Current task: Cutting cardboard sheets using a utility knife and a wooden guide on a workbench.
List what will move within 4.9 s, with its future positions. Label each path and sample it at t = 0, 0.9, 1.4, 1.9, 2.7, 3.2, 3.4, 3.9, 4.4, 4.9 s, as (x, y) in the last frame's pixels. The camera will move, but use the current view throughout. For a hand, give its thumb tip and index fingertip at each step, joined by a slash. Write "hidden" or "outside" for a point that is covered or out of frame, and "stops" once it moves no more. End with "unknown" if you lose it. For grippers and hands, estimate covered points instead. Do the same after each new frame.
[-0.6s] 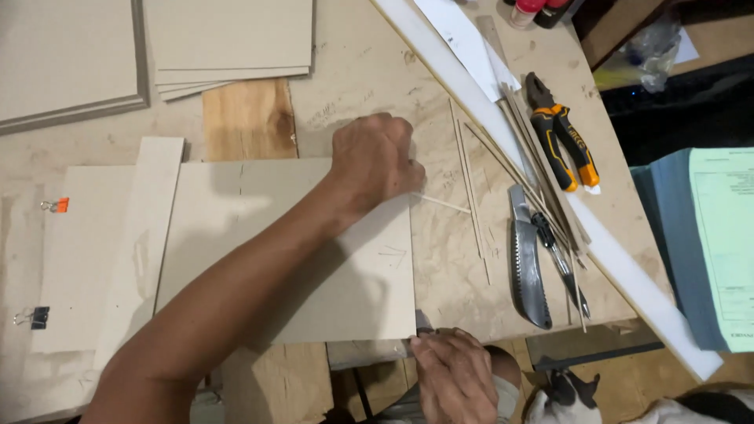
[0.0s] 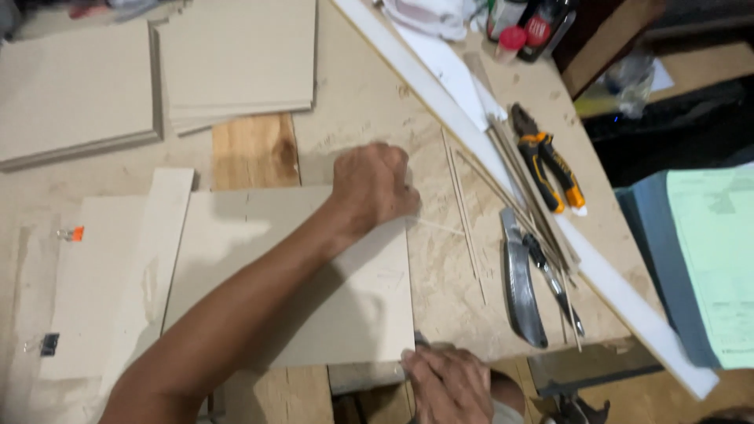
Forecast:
scored cardboard sheet with pencilled arrow: (293, 277) (295, 279) (295, 276) (291, 274) (286, 271) (279, 269) (293, 265) (293, 254) (259, 264) (254, 264)
left hand: (405, 196)/(390, 195) (395, 185)/(400, 184) (407, 202)/(398, 195) (412, 201)/(398, 187) (250, 307)/(263, 244) (238, 310)/(254, 250) (233, 316)/(250, 251) (226, 307)/(242, 242) (229, 305)/(243, 241) (199, 309)/(205, 241)
right hand: (418, 370)/(406, 356) (405, 370)/(411, 342) (416, 362)/(408, 353) (419, 385)/(425, 373) (353, 369)/(366, 333) (398, 274)/(417, 260) (410, 270)/(430, 253) (408, 248)/(440, 219) (271, 287)/(279, 232) (255, 297)/(252, 236)

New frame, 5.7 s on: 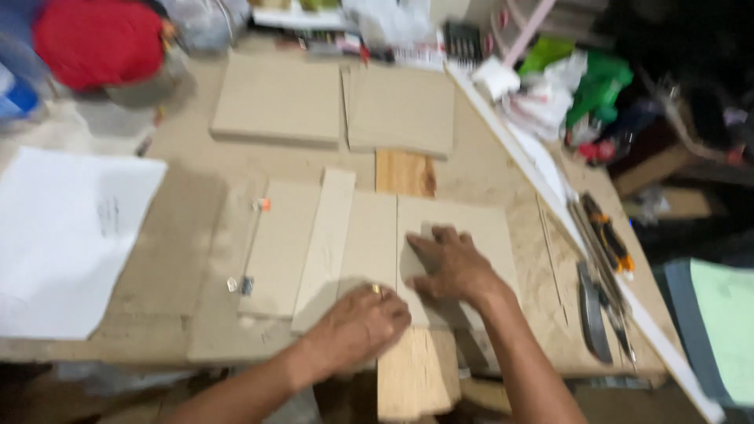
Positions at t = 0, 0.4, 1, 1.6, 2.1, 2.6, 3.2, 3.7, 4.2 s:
scored cardboard sheet with pencilled arrow: (426, 261) (425, 258) (429, 261) (428, 260) (432, 256) (430, 234) (429, 250) stops
left hand: (398, 328)/(401, 324) (397, 271)/(393, 270) (432, 215)/(432, 201) (411, 219)/(397, 198) (406, 219)/(391, 196) (408, 208)/(394, 189) (424, 216)/(426, 193) (422, 220)/(432, 190) (373, 250)/(340, 201)
right hand: (409, 283)/(411, 235) (414, 284)/(411, 239) (415, 282)/(413, 239) (413, 278)/(414, 233) (416, 309)/(417, 251) (412, 284)/(418, 242) (415, 306)/(422, 280) (418, 302)/(429, 291) (514, 254)/(522, 252)

